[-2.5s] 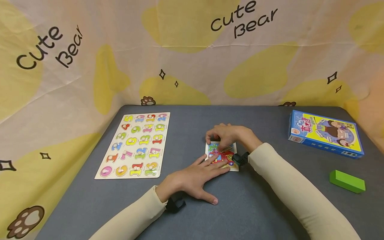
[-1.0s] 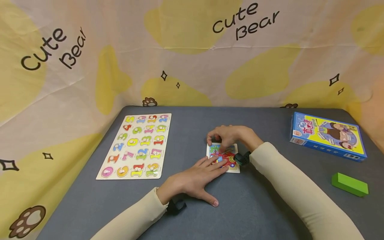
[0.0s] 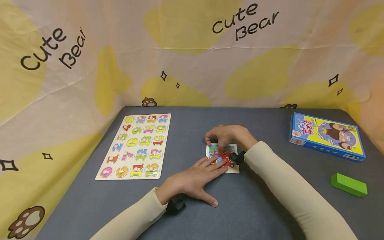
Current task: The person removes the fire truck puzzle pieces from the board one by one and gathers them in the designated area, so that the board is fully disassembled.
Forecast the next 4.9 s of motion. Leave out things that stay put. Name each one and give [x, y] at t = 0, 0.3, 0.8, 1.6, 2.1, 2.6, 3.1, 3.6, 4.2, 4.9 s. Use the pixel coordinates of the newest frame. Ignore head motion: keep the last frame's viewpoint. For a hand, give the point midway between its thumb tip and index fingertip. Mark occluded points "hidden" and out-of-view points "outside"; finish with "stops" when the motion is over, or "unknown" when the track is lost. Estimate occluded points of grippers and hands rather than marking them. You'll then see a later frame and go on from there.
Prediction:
blue and green corner puzzle piece: [213, 148] [213, 148] [213, 148] [213, 148] [213, 147] [212, 147] [213, 148] [218, 139] [223, 128] [222, 126]
right hand: [214, 151] [214, 150] [213, 150] [212, 148] [212, 148] [211, 148] [211, 148] [216, 139] [221, 128] [223, 126]

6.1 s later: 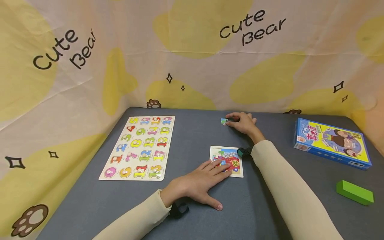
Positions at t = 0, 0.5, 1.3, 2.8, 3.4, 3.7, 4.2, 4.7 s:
right hand: [225, 119] [227, 125] [226, 152] stops

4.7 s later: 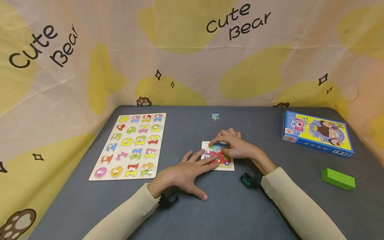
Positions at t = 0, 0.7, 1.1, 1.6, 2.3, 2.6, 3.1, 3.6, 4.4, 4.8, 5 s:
blue and green edge puzzle piece with tabs: [217, 147] [217, 146] [217, 147] [217, 147] [218, 145] [221, 141] [226, 133] [228, 127] [229, 120] stops
right hand: [214, 149] [214, 147] [214, 148] [214, 148] [215, 145] [218, 141] [223, 133] [226, 127] [227, 119] stops

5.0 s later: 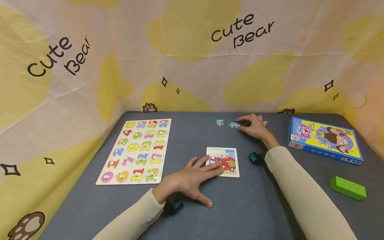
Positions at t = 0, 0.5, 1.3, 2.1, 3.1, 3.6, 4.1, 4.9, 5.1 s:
right hand: [235, 124] [234, 123] [234, 122] [235, 120] [236, 131] [231, 143] [226, 155] [227, 158] [227, 158]

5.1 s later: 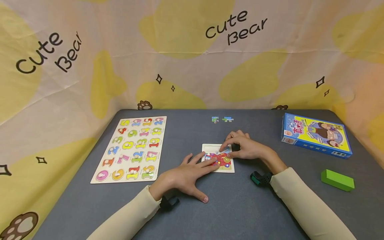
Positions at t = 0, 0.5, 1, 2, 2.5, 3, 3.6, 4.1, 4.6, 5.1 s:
blue corner puzzle piece with ladder picture: [226, 151] [226, 150] [226, 149] [226, 148] [227, 147] [239, 137] [241, 136] [242, 134] [242, 128] [242, 123]
right hand: [222, 154] [221, 154] [222, 151] [223, 150] [224, 148] [236, 137] [239, 138] [239, 136] [240, 129] [240, 124]

